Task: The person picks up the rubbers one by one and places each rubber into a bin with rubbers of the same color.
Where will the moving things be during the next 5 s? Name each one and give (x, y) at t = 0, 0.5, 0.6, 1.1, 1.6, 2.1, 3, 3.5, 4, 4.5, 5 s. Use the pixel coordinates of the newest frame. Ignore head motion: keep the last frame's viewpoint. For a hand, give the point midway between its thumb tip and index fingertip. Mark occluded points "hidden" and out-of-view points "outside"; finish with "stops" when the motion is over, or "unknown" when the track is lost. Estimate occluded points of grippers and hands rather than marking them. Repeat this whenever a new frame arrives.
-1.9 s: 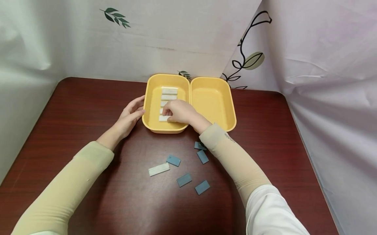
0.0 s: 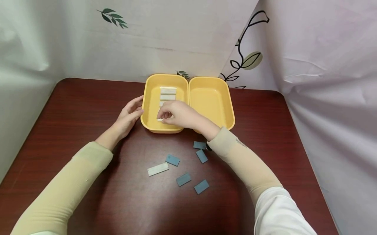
right hand: (156, 120) (156, 129) (157, 132) (156, 142) (155, 151) (153, 159) (152, 168) (153, 170) (154, 173) stops

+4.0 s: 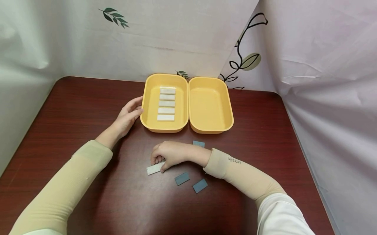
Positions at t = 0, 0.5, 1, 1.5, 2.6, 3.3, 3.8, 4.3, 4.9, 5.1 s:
off-white rectangular rubber: (157, 168) (156, 168) (157, 169) (157, 170) (155, 167) (153, 155) (155, 143) (158, 131) (163, 121) (164, 120)
right hand: (153, 172) (153, 172) (153, 173) (153, 173) (150, 171) (148, 158) (150, 144) (154, 131) (158, 120) (160, 119)

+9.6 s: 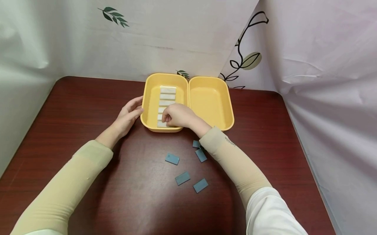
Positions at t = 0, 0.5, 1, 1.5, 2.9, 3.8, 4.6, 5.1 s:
right hand: (162, 123) (162, 124) (160, 119) (173, 109) (228, 98) (229, 107) (226, 109) (226, 109)

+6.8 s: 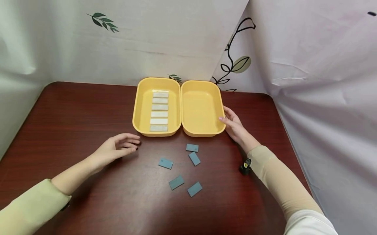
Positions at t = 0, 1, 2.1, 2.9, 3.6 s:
left hand: (133, 144) (159, 157) (164, 165) (163, 166) (166, 168)

